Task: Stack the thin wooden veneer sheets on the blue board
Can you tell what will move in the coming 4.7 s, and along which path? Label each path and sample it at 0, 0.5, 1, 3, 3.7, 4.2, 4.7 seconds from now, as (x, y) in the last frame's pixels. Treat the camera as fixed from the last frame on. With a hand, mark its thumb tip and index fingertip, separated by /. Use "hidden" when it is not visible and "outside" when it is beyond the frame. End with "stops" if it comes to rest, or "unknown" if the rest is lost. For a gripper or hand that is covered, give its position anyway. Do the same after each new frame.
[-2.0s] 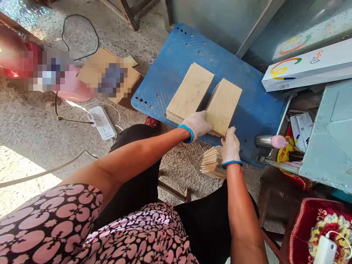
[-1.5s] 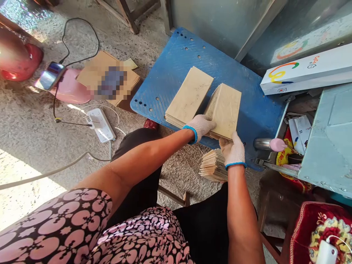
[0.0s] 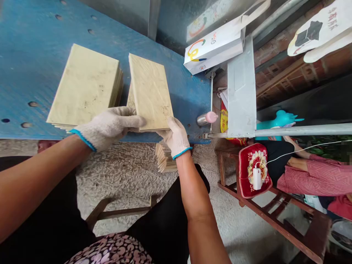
thin wooden veneer sheet: (151, 92) (135, 88) (130, 86) (133, 153) (136, 150) (138, 148) (140, 146)
left hand: (148, 121)/(148, 115) (148, 114)/(152, 107) (148, 113)/(149, 104) (86, 154)/(101, 147) (89, 154)/(102, 146) unknown
right hand: (168, 115)/(165, 114) (164, 118)/(160, 117) (161, 119)/(157, 117) (139, 156)/(141, 150) (141, 148)/(143, 144) (142, 145)/(141, 141) (166, 126)/(166, 125)

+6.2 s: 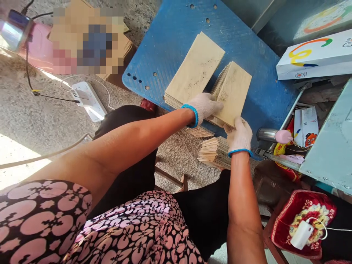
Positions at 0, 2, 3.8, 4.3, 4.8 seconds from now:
dark-stained wooden veneer sheet: hidden (217, 94) (233, 94) (238, 92) (237, 96)
left hand: (223, 107)/(221, 105) (207, 103)/(213, 100) (211, 116)/(209, 111) (213, 118)/(212, 112) (221, 116)/(217, 114)
right hand: (237, 116)/(236, 117) (205, 142)/(203, 140) unknown

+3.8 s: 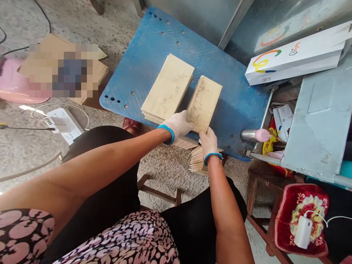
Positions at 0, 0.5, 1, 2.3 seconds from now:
dark-stained wooden veneer sheet: (203, 104) (207, 102) (205, 107) (207, 127)
left hand: (191, 126)/(190, 121) (193, 128)/(192, 122) (200, 125)/(197, 124) (217, 140)/(216, 138)

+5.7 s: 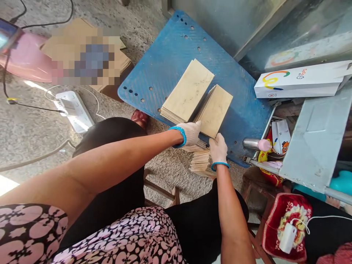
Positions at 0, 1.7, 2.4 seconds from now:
left hand: (197, 138)/(199, 124) (205, 128)/(200, 123) (208, 131)/(205, 127)

